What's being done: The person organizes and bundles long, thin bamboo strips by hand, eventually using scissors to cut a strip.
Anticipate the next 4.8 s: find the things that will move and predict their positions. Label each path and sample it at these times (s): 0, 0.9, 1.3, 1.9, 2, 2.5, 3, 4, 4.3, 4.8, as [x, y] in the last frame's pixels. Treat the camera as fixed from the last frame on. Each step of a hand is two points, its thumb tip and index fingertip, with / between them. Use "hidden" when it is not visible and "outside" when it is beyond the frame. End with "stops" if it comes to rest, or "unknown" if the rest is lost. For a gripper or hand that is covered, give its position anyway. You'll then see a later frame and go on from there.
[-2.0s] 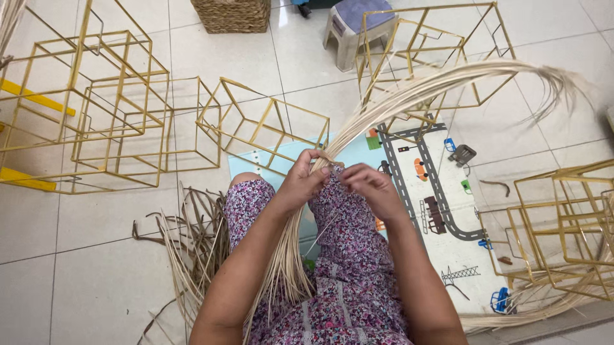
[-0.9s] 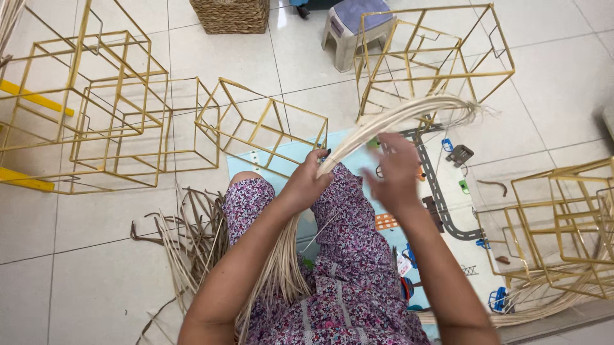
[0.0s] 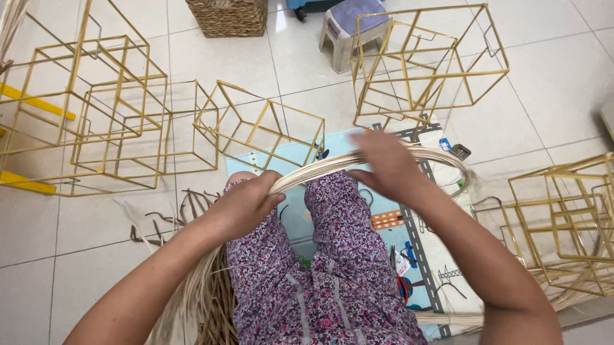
bundle of pale bamboo strips: [307, 172] [253, 152] [153, 127] [276, 179] [280, 180] [261, 180] [86, 149] [320, 142] [321, 138] [332, 139]
left hand: [281, 197]/[278, 190] [145, 209]/[151, 204] [114, 199]/[119, 195] [242, 238]/[235, 224] [243, 241]/[237, 225] [199, 253]/[199, 247] [80, 241]/[77, 241] [320, 175]/[310, 144] [321, 175]/[322, 165] [317, 186]/[304, 150]
right hand: [353, 176]/[354, 141] [518, 183]/[523, 183] [519, 190]/[536, 183] [323, 136]/[327, 133] [327, 139]/[331, 138] [459, 123]/[471, 125] [577, 178]/[576, 181] [321, 103]/[318, 104] [327, 83]/[321, 91] [314, 134]/[316, 134]

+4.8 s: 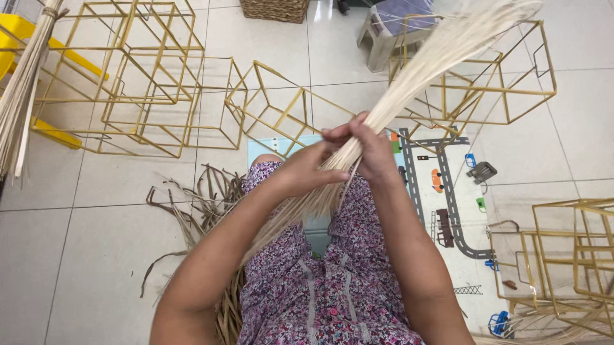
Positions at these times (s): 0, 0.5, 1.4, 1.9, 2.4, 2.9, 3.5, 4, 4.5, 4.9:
bundle of pale bamboo strips: [369, 129] [389, 118] [398, 127] [401, 137] [403, 128] [394, 123] [394, 122] [396, 123] [389, 124] [387, 127]
left hand: [346, 174]/[337, 136] [270, 196]/[276, 189] [306, 186]/[311, 175] [325, 191]/[338, 174] [301, 202]/[303, 189] [295, 184]/[298, 176] [302, 181]/[309, 176] [315, 183]/[317, 179] [349, 169]/[352, 150] [359, 160]/[367, 153]
right hand: [352, 122]/[354, 122] [411, 79]/[404, 93] [422, 90]/[419, 93] [415, 108]/[418, 102] [418, 99]/[420, 97] [409, 95]/[409, 94] [412, 91]/[411, 91] [413, 94]/[412, 93] [396, 99]/[394, 99] [390, 101]/[389, 101]

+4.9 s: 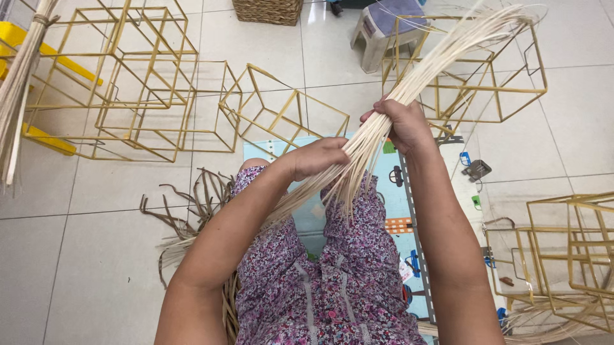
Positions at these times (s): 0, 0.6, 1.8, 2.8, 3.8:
bundle of pale bamboo strips: [376, 129] [372, 131] [369, 109] [516, 103] [570, 50]
thinner bunch of long pale bamboo strips: hidden hidden hidden [101, 95] [2, 119]
left hand: [349, 162]/[358, 155] [337, 184]/[355, 161] [336, 158]/[341, 146] [105, 119]/[108, 124] [10, 102]/[12, 105]
right hand: [379, 104]/[378, 104] [374, 107]/[372, 107] [343, 160]/[340, 151] [532, 170]/[535, 174] [560, 145]/[559, 149]

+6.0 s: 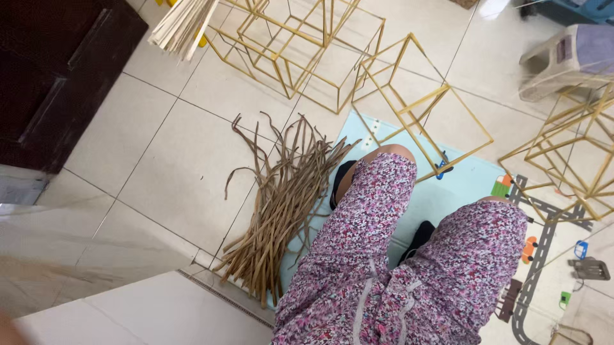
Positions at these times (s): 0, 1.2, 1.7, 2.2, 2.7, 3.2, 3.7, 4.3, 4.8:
bundle of pale bamboo strips: hidden [578, 125] [509, 112] [458, 197] [396, 209] [417, 217] [395, 213] [346, 180] [337, 220]
thinner bunch of long pale bamboo strips: hidden [298, 194] [268, 204] [389, 266] stops
left hand: [172, 157]/[176, 167] [326, 199]/[323, 199] [343, 180]/[337, 178] [447, 184]/[445, 183] [265, 196]/[265, 193] [400, 217]/[415, 172] [339, 208]/[344, 204] [265, 224]/[262, 169] [434, 238]/[432, 211]
right hand: outside/[599, 162] [528, 171]/[530, 182] [456, 173]/[456, 182] [498, 221]/[499, 216] [574, 225]/[566, 219] [500, 212]/[501, 209] [509, 212]/[506, 207] [483, 180]/[483, 178] [448, 241]/[448, 221]

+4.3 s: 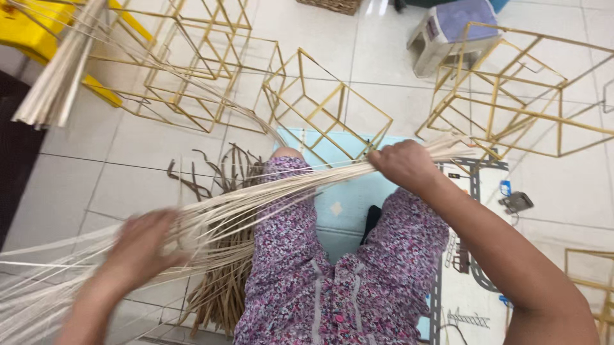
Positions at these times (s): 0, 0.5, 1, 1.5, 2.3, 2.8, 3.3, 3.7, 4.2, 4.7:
bundle of pale bamboo strips: [259, 195] [263, 233] [267, 238] [259, 235] [260, 237] [259, 239] [262, 242] [264, 242] [262, 242] [266, 246]
left hand: [190, 257]/[178, 206] [353, 224]/[348, 200] [351, 242]/[348, 232] [347, 233]/[349, 232] [341, 221]/[350, 226] [351, 223]/[350, 227] [331, 232]/[338, 227] [323, 226]/[328, 234] [323, 226]/[329, 234] [331, 235]/[338, 228]
right hand: [384, 161]/[383, 159] [368, 223]/[364, 206] [361, 241]/[365, 224] [433, 159]/[408, 134] [396, 163]/[370, 146] [340, 210]/[342, 192] [353, 192]/[358, 183] [363, 191]/[366, 181] [368, 194]/[371, 178] [360, 194]/[366, 190]

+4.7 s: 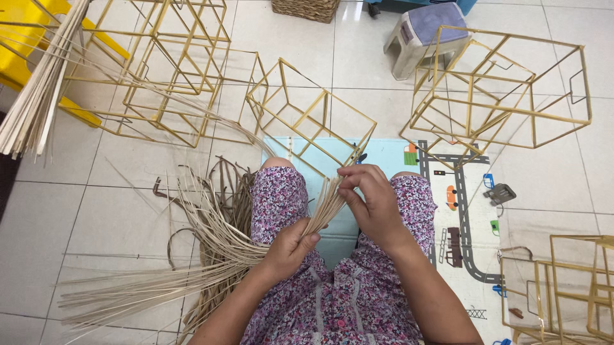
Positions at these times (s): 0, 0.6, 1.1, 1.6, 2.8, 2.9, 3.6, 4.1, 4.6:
left hand: [317, 234]/[323, 227] [316, 232]/[324, 227] [308, 227]/[320, 229] [311, 231]/[318, 231] [310, 234]/[316, 230] [309, 233]/[316, 229] [306, 228]/[318, 228] [310, 228]/[313, 237] [309, 227]/[318, 230]
right hand: [339, 191]/[345, 186] [332, 195]/[334, 190] [363, 173]/[359, 170] [345, 194]/[345, 196] [361, 187]/[329, 151] [345, 210]/[312, 175] [318, 205]/[317, 189] stops

